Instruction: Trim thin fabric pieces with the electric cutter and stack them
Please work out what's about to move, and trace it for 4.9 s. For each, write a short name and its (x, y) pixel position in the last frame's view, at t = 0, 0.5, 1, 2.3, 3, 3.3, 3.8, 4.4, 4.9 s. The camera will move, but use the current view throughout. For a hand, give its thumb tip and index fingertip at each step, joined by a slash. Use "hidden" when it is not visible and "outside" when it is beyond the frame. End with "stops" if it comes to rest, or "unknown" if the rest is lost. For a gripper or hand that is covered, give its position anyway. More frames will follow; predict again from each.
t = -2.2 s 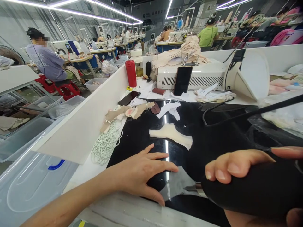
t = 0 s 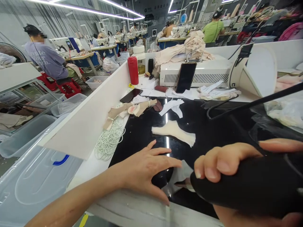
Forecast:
black electric cutter: (253, 184) outside hidden outside hidden hidden hidden (290, 189) hidden
thin translucent fabric piece: (179, 176) (187, 168) (196, 178) (194, 177) (194, 177) (194, 177) (195, 178) (197, 175) (195, 167)
left hand: (170, 205)/(184, 167) (157, 149)/(168, 156) (194, 169)/(198, 165) (197, 210)/(211, 180) (194, 212)/(209, 178) (193, 210)/(207, 179) (193, 211)/(212, 182) (198, 203)/(205, 174) (190, 179)/(185, 173)

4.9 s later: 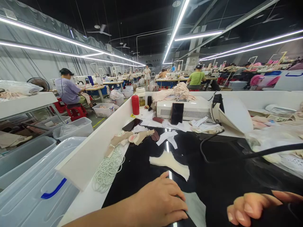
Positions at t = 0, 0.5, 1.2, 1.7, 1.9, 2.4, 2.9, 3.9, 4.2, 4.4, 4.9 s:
thin translucent fabric piece: (194, 207) (199, 220) (200, 214) outside outside outside outside (206, 225) stops
left hand: (190, 222)/(185, 214) outside (190, 220)/(191, 222) outside outside outside outside outside outside outside outside

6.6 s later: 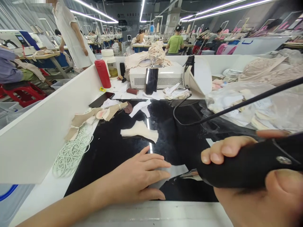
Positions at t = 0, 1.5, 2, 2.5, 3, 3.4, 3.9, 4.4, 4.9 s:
black electric cutter: hidden (282, 143) (270, 123) stops
thin translucent fabric piece: (169, 172) (168, 170) (162, 171) (150, 162) (139, 128) (139, 130) (144, 130) (139, 130) (139, 130)
left hand: (166, 202)/(173, 180) (160, 183)/(169, 167) (154, 165)/(156, 167) (150, 153)/(145, 153) (135, 124)/(134, 122) (138, 129)/(136, 125) (141, 130)/(140, 134) (194, 186)/(198, 191) (217, 198)/(221, 179)

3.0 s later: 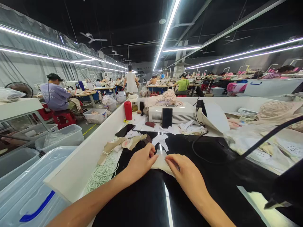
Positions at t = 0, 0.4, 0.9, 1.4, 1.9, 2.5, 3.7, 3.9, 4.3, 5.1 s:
thin translucent fabric piece: hidden hidden hidden outside outside (291, 210) outside outside (201, 217) outside
left hand: (157, 156)/(155, 154) (158, 161)/(156, 157) (164, 163)/(162, 167) outside outside outside (242, 225)/(230, 224) (217, 209)/(206, 209) (197, 200)/(188, 201) (208, 211)/(200, 214)
right hand: (167, 159)/(166, 162) (164, 164)/(166, 165) outside outside outside outside/(299, 196) outside/(254, 223) outside/(238, 221) outside/(225, 220) (211, 225)/(204, 225)

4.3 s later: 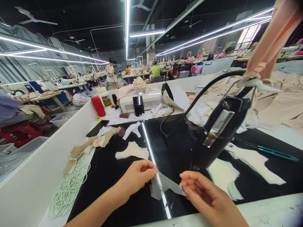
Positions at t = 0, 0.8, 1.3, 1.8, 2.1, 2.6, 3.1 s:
thin translucent fabric piece: (163, 185) (163, 198) (161, 183) (165, 182) stops
thin translucent fabric piece: hidden hidden hidden (240, 155) (237, 154) (240, 155) (253, 159)
left hand: (160, 172)/(155, 176) (163, 179)/(160, 183) (155, 184)/(157, 191) (155, 184)/(159, 186) stops
right hand: (184, 185)/(181, 178) (170, 187)/(166, 189) (173, 184)/(168, 185) (241, 155)/(244, 152) (237, 153)/(240, 149) (241, 153)/(245, 151) (261, 148)/(262, 146)

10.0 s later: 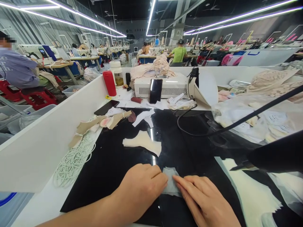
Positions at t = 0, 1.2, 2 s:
left hand: (164, 181)/(163, 185) (164, 182)/(167, 184) (179, 201)/(173, 183)

